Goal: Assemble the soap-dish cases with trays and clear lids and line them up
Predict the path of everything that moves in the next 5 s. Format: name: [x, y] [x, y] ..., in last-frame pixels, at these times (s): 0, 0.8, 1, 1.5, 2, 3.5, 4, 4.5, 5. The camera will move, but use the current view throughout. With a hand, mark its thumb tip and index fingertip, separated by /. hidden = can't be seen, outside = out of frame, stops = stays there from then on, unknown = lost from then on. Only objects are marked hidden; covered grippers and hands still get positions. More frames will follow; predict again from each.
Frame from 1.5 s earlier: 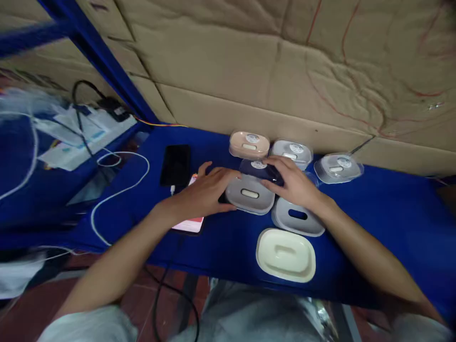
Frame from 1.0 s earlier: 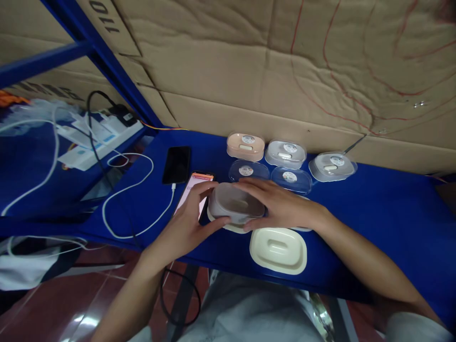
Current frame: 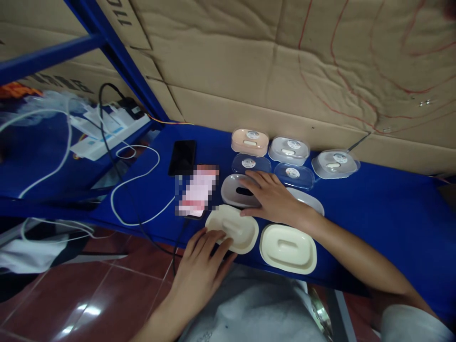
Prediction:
grey slotted soap tray: [242, 191] [244, 191] [244, 191] [244, 191] [244, 191] [244, 191] [244, 191] [249, 192] [273, 215]
cream soap-dish base: [232, 229] [233, 226] [233, 226] [233, 226] [233, 226] [233, 226] [233, 225] [260, 230] [268, 234]
grey slotted soap tray: [308, 202] [296, 206] [295, 206] [291, 226] [292, 230] [286, 231] [341, 208] [364, 203] [364, 203]
clear lid with sticker: [294, 176] [294, 176] [294, 176] [294, 176] [296, 175] [288, 227] [342, 204] [366, 199] [366, 199]
left hand: [229, 250]/[233, 241] [267, 268]/[275, 256] [277, 271]/[285, 262] [269, 245]/[278, 236] [272, 246]/[282, 236] [271, 242]/[266, 236] [243, 245]/[246, 243] [247, 247]/[254, 238] [253, 242]/[251, 222]
right hand: [240, 213]/[237, 180] [304, 254]/[298, 228] [304, 227]/[297, 209] [311, 252]/[297, 239] [298, 197]/[294, 175] [283, 254]/[280, 229] [343, 224]/[347, 201] [260, 212]/[253, 200] [296, 228]/[287, 221]

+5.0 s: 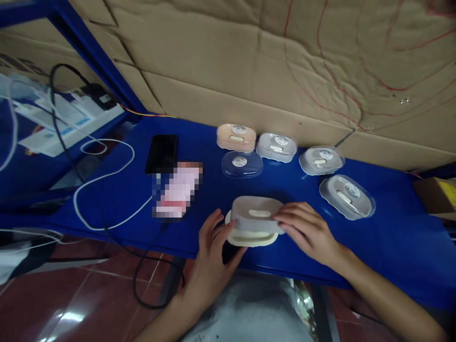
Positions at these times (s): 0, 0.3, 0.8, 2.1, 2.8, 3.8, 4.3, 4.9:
grey slotted soap tray: [257, 215] [253, 225] [257, 225] [261, 229] [272, 219] [280, 197] [285, 201] [290, 207]
clear lid with sticker: [242, 164] [242, 164] [242, 164] [264, 224] [274, 215] [281, 194] [286, 198] [291, 203]
left hand: [238, 243]/[234, 222] [242, 244]/[246, 221] [244, 242]/[240, 212] [234, 216]/[248, 210] [192, 223]/[141, 190] [178, 252]/[187, 230] [240, 292]/[253, 282] [261, 222]/[281, 198]
right hand: [281, 227]/[271, 220] [271, 248]/[260, 245] [267, 245]/[258, 211] [267, 250]/[261, 214] [269, 237]/[266, 207] [275, 213]/[276, 187] [277, 216]/[276, 187] [282, 230]/[277, 190]

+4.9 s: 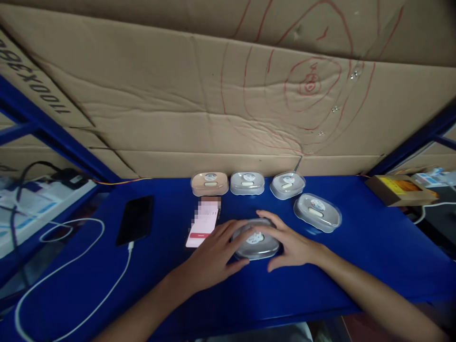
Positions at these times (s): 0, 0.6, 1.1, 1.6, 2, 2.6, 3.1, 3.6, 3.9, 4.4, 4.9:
grey slotted soap tray: [256, 243] [256, 260] [303, 233] [318, 221] stops
clear lid with sticker: [256, 239] [257, 256] [304, 229] [319, 217] stops
grey slotted soap tray: [247, 184] [247, 184] [247, 184] [247, 184] [245, 201] [253, 239] [247, 236] [253, 221] [252, 212] stops
clear lid with sticker: [248, 181] [248, 181] [248, 181] [248, 181] [245, 197] [247, 192] stops
smartphone with lit timer screen: [204, 222] [204, 222] [204, 222] [205, 218] [195, 231] [187, 233] stops
left hand: [246, 264]/[258, 233] [240, 282]/[255, 251] [223, 225]/[218, 203] [211, 224]/[207, 199] [210, 229]/[206, 200] [237, 260]/[245, 223] [243, 257]/[235, 211] [238, 258]/[235, 213] [239, 275]/[242, 259] [240, 273]/[251, 248] [230, 261]/[235, 214]
right hand: [267, 266]/[253, 225] [256, 241]/[246, 209] [312, 245]/[305, 219] [269, 207]/[264, 183] [250, 216]/[246, 191] [255, 207]/[251, 193] [256, 258]/[244, 238] [259, 237]/[253, 225] [257, 227]/[253, 218] [255, 273]/[244, 239] [250, 278]/[243, 245]

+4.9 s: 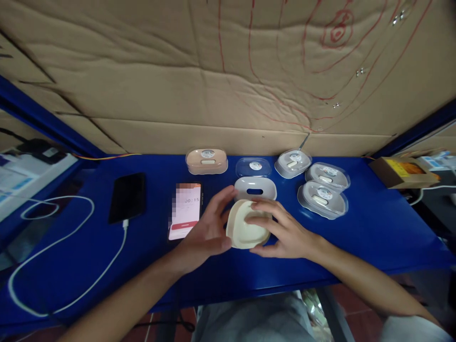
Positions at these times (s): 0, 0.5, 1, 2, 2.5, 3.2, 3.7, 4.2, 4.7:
grey slotted soap tray: [255, 190] [255, 192] [240, 213] [241, 221] [241, 229] [237, 224] [257, 191] [253, 170] [256, 168]
cream soap-dish base: [249, 224] [247, 234] [220, 231] hidden hidden hidden hidden hidden hidden
clear lid with sticker: [254, 167] [254, 167] [254, 167] [257, 184] [249, 199] [235, 220] [257, 187] [253, 166] [257, 164]
left hand: [234, 241]/[237, 193] [233, 212]/[246, 210] [222, 197]/[235, 200] [230, 205]/[236, 205] [229, 202]/[240, 211] [224, 201]/[234, 204] [208, 191]/[218, 183] [215, 193]/[224, 189] [197, 184]/[207, 181]
right hand: [251, 254]/[245, 224] [262, 206]/[252, 196] [253, 234]/[242, 223] [255, 197]/[255, 174] [258, 224]/[250, 189] [244, 249]/[232, 219] [260, 208]/[254, 181] [238, 183]/[230, 159] [213, 173]/[208, 155]

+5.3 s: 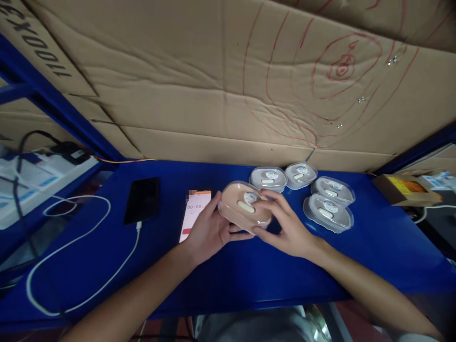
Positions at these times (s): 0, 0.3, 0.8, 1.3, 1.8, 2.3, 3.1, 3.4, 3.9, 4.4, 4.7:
peach slotted soap tray: [244, 209] [260, 221] [253, 217] [262, 228] [263, 230] [282, 216] [254, 220] stops
cream soap-dish base: hidden hidden hidden hidden hidden [263, 246] [255, 271] [256, 261] [250, 267] [255, 229] [220, 192]
clear lid with sticker: [247, 203] [272, 201] [272, 196] [257, 192] stops
left hand: [222, 191]/[245, 198] [244, 210]/[254, 215] [229, 212]/[239, 211] [256, 253]/[251, 207] [251, 257]/[249, 202] [253, 272]/[251, 208] [233, 299]/[257, 248] [239, 243]/[244, 241] [207, 184]/[231, 199] [240, 226]/[257, 219] [201, 183]/[218, 177]
right hand: [255, 230]/[253, 206] [288, 217]/[280, 202] [277, 216]/[272, 202] [266, 268]/[256, 225] [269, 262]/[257, 227] [291, 237]/[273, 214] [263, 234]/[254, 207] [286, 212]/[280, 208] [257, 302]/[247, 274] [260, 263]/[254, 245] [259, 246]/[256, 219]

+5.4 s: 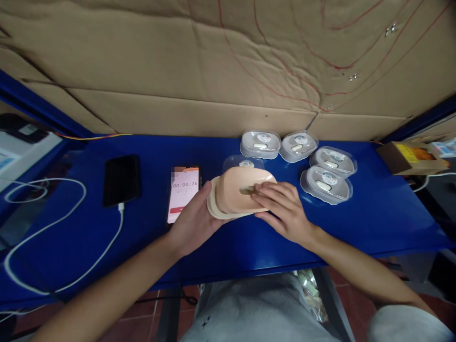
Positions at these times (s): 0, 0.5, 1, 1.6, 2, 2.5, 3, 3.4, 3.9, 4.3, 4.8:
grey slotted soap tray: [260, 146] [260, 146] [260, 146] [260, 146] [260, 146] [260, 146] [260, 146] [260, 146] [247, 206] [256, 210] [249, 199]
clear lid with sticker: [261, 142] [261, 142] [261, 142] [261, 142] [261, 142] [261, 142] [261, 142] [261, 142] [250, 202] [262, 174] [259, 159]
peach slotted soap tray: [246, 190] [215, 176] [202, 166] [246, 219] [245, 212] [242, 209] [218, 157] [210, 147] stops
cream soap-dish base: [217, 207] [213, 198] [205, 186] hidden hidden hidden hidden hidden hidden hidden hidden
clear lid with sticker: [244, 163] [244, 163] [261, 193] [244, 214] [245, 208] [243, 204] [218, 153] [209, 142] stops
left hand: [214, 178]/[237, 180] [192, 167]/[203, 159] [179, 155]/[192, 150] [234, 198]/[254, 201] [236, 203]/[251, 197] [226, 186]/[242, 190] [220, 182]/[242, 197] [222, 181]/[238, 198] [248, 219]/[242, 186] [253, 240]/[246, 184] [249, 222]/[243, 182]
right hand: [258, 214]/[251, 195] [254, 207]/[254, 174] [253, 208]/[253, 181] [252, 249]/[244, 215] [248, 245]/[243, 207] [252, 236]/[247, 207] [227, 175]/[215, 155] [226, 160]/[216, 137] [253, 226]/[241, 198] [262, 193]/[256, 165] [264, 187]/[253, 176]

